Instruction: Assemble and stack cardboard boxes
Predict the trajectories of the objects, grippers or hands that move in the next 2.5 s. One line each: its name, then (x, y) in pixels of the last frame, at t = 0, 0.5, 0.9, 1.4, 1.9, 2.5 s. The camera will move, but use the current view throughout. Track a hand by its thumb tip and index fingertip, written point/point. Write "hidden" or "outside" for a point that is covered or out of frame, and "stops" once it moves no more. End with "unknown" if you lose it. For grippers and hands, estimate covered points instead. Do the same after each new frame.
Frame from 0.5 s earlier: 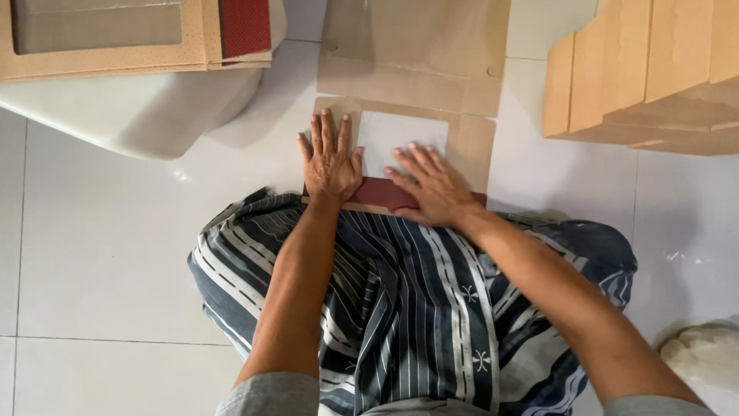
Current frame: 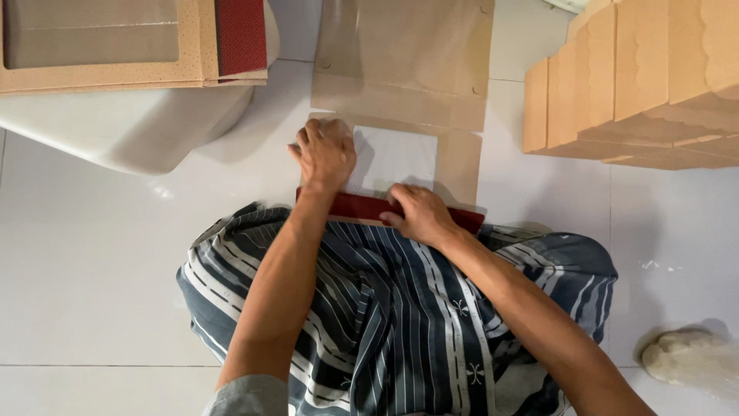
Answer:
brown and red cardboard window box: (400, 121) (388, 104) (405, 75) (395, 90) (393, 92) (412, 74)
left hand: (347, 141)/(338, 132) (309, 85)/(317, 95) (325, 116)/(322, 114) (332, 137)/(318, 128) (330, 139)/(318, 131) (331, 93)/(339, 83)
right hand: (384, 218)/(391, 203) (445, 147)/(461, 136) (417, 17)/outside (347, 135)/(356, 105) (431, 129)/(451, 101) (485, 125)/(499, 122)

